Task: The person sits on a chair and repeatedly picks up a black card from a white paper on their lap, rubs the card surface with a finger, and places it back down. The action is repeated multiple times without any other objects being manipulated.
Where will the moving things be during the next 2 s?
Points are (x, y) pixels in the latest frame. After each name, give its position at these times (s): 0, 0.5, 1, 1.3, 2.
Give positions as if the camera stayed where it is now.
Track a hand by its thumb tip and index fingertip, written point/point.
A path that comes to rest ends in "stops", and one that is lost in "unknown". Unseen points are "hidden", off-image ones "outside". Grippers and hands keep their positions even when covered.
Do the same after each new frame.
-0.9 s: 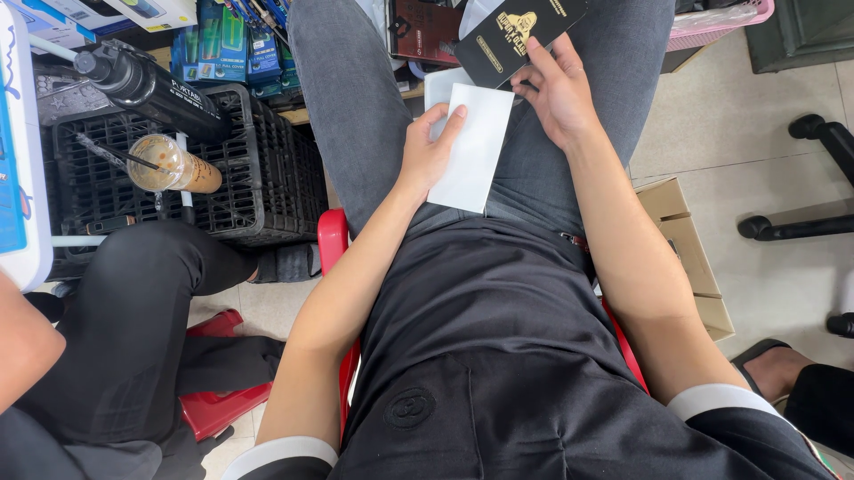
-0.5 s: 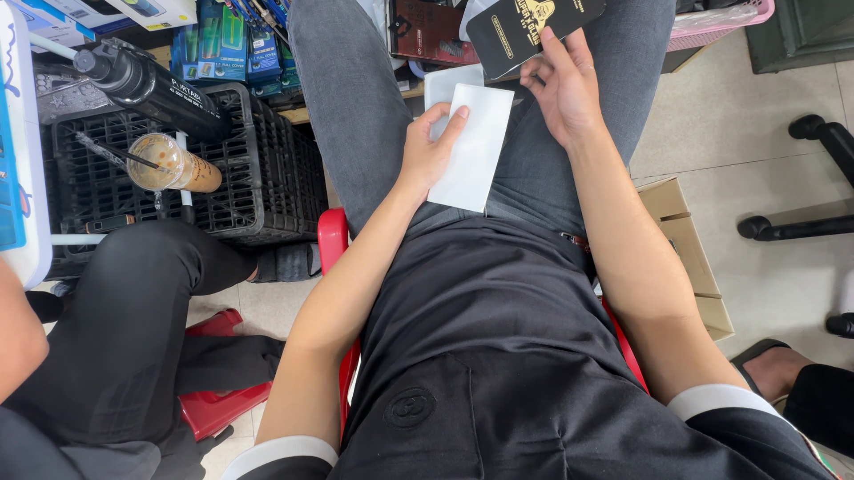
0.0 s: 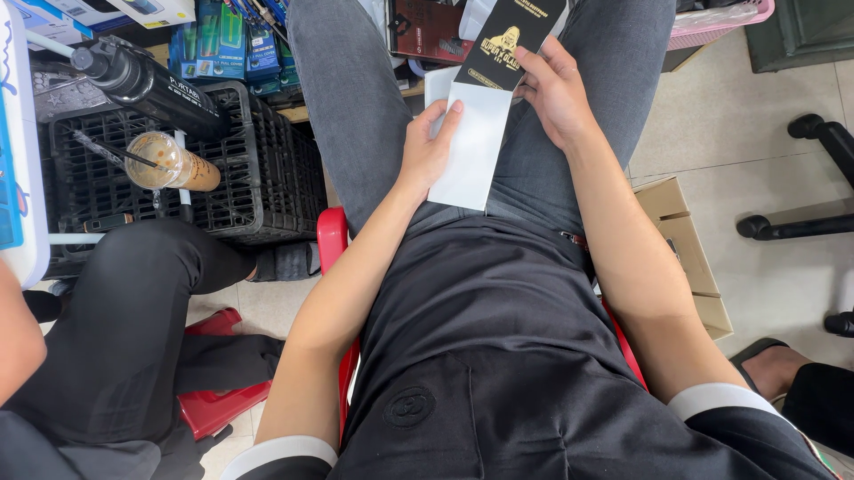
black card with gold print: (507, 43) (502, 64) (480, 77) (472, 84) hidden
white paper sleeves: (471, 145) (471, 150) (468, 147) (466, 147) (475, 116)
right hand: (516, 51)/(509, 39) (513, 58)/(538, 4) (503, 62)/(495, 59) (494, 77)/(494, 84) (503, 66)/(496, 59)

